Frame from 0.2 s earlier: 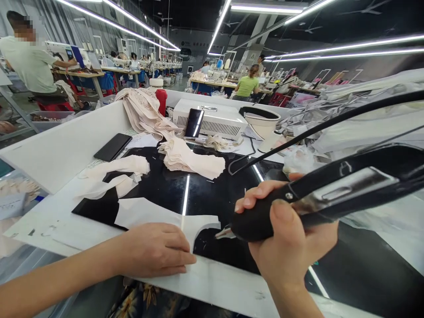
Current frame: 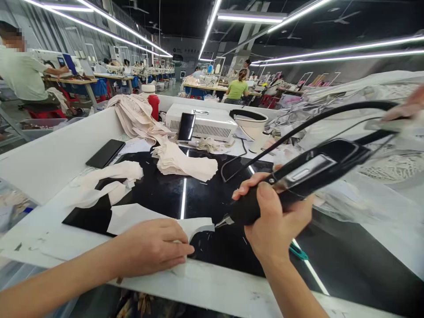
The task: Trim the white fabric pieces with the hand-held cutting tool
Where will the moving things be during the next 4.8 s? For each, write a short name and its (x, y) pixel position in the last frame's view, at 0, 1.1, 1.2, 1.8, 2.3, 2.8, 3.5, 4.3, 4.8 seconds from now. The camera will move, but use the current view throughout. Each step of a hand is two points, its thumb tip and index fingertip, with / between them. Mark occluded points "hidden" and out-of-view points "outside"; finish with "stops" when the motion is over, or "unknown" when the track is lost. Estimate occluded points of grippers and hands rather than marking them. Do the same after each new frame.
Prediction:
black hand-held cutting tool: (295, 181) (270, 173) (271, 172) (269, 171) (266, 170) (274, 176) (284, 181) (260, 173) (273, 173)
left hand: (187, 257)/(193, 253) (195, 228)/(202, 221) (195, 229)/(202, 221) (194, 228)/(203, 219) (194, 229)/(204, 220) (194, 229)/(204, 220) (190, 227)/(193, 228) stops
right hand: (254, 176)/(274, 174) (236, 175)/(256, 174) (238, 174)/(259, 173) (236, 173)/(255, 173) (236, 173)/(253, 175) (238, 180)/(257, 180) (241, 183)/(261, 182) (228, 172)/(244, 168) (239, 172)/(258, 167)

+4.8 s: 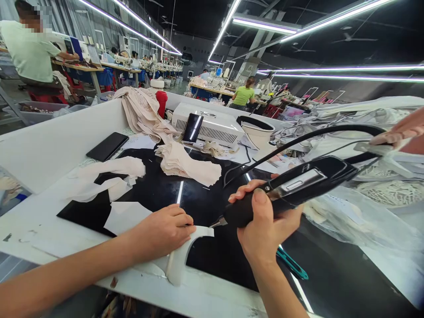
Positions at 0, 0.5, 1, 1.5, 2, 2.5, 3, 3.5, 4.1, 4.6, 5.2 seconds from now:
black hand-held cutting tool: (290, 189) (290, 195) (300, 198) (298, 203) (309, 218) (311, 224) (306, 205) (271, 192) (269, 193) (275, 199) (265, 188)
white fabric piece: (156, 231) (155, 231) (156, 232) (155, 231) (155, 225) (156, 223) (157, 223) (157, 223) (160, 224) stops
left hand: (192, 232)/(194, 232) (192, 229)/(195, 231) (192, 231)/(194, 232) (178, 226)/(193, 223) (165, 231)/(181, 236) (183, 242)/(188, 233) (191, 281)/(196, 239) (190, 283)/(196, 239) (187, 283)/(196, 243) (184, 289)/(190, 247) (184, 289)/(190, 247)
right hand: (253, 184)/(273, 180) (252, 189)/(271, 183) (255, 192)/(277, 185) (253, 197)/(277, 189) (254, 207)/(284, 201) (249, 213)/(281, 208) (251, 197)/(275, 194) (234, 187)/(254, 184) (228, 189)/(250, 186) (230, 194)/(252, 191) (224, 184)/(246, 180)

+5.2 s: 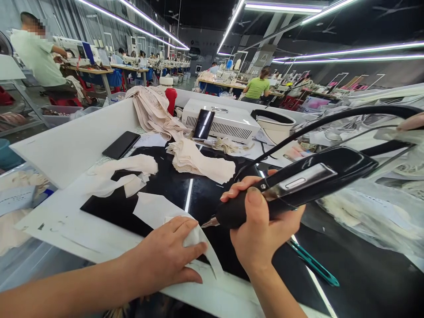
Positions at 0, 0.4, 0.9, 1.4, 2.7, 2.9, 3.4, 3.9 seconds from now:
black hand-held cutting tool: (291, 186) (276, 184) (334, 200) (360, 221) (352, 224) (350, 223) (341, 217) (318, 199)
left hand: (200, 286)/(205, 245) (202, 282)/(206, 241) (174, 230)/(185, 233) (184, 233)/(186, 237) (199, 244)/(208, 242) (197, 242)/(210, 240) (192, 241)/(208, 241) (191, 240)/(209, 242)
right hand: (243, 181)/(267, 177) (235, 179)/(256, 177) (274, 189)/(299, 179) (291, 209)/(314, 197) (281, 216)/(308, 201) (279, 213)/(304, 200) (280, 210)/(303, 197) (266, 195)/(288, 184)

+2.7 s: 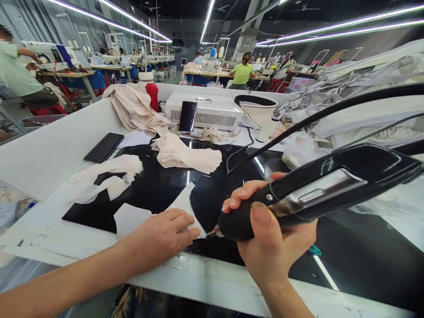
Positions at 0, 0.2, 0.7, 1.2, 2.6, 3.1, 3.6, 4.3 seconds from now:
black hand-held cutting tool: (311, 194) (310, 194) (301, 189) (282, 175) (267, 174) (267, 173) (265, 173) (248, 161)
left hand: (189, 235)/(198, 232) (187, 234)/(200, 230) (183, 234)/(198, 232) (182, 233)/(199, 232) (183, 236)/(186, 224) (182, 237)/(190, 223) stops
right hand: (249, 196)/(276, 178) (248, 194)/(273, 178) (248, 191)/(271, 175) (235, 178)/(258, 165) (222, 178)/(245, 164) (222, 177)/(245, 164) (220, 176)/(244, 163) (213, 162)/(234, 155)

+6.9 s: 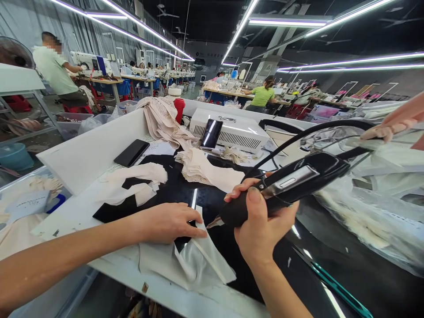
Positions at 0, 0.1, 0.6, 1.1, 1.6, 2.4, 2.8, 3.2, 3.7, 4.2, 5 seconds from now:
black hand-held cutting tool: (284, 188) (277, 187) (272, 181) (325, 196) outside stops
white fabric piece: (189, 257) (189, 256) (188, 259) (190, 260) outside (220, 245) (210, 200) (218, 167) (215, 170) (219, 172) (219, 172)
white fabric piece: hidden hidden hidden hidden hidden hidden hidden hidden hidden (137, 187) (165, 214)
left hand: (185, 226)/(204, 237) (185, 227)/(204, 238) (186, 227)/(205, 237) (190, 222)/(193, 228) (235, 253)/(238, 270) (200, 200)/(204, 210) unknown
right hand: (245, 183)/(265, 180) (242, 182)/(261, 178) (239, 178)/(256, 177) (285, 193)/(293, 181) (246, 225)/(214, 234) (203, 198)/(200, 209) (206, 185)/(200, 189) (239, 165)/(238, 164) (234, 174)/(231, 169) (208, 193)/(203, 193) (175, 231)/(172, 233)

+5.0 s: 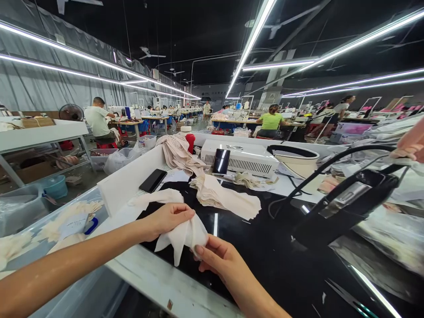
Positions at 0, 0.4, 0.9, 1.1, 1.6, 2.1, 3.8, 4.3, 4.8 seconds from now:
black hand-held cutting tool: (344, 210) (344, 210) (344, 210) (344, 210) (344, 210) (344, 210) (344, 210) (344, 210) (373, 218)
white fabric piece: (184, 233) (190, 242) (195, 251) (198, 264) (201, 281) (190, 250) (193, 247) stops
left hand: (200, 212)/(191, 221) (206, 216)/(192, 225) (211, 224)/(200, 232) (219, 240)/(209, 249) (192, 273)/(185, 275) (170, 226)/(172, 232) (215, 282)/(223, 269) (218, 294)/(224, 271) (218, 297)/(225, 275)
right hand: (194, 245)/(191, 253) (199, 254)/(201, 262) (206, 277)/(211, 286) (220, 276)/(206, 271) (241, 255)/(234, 257) (227, 238)/(225, 243) unknown

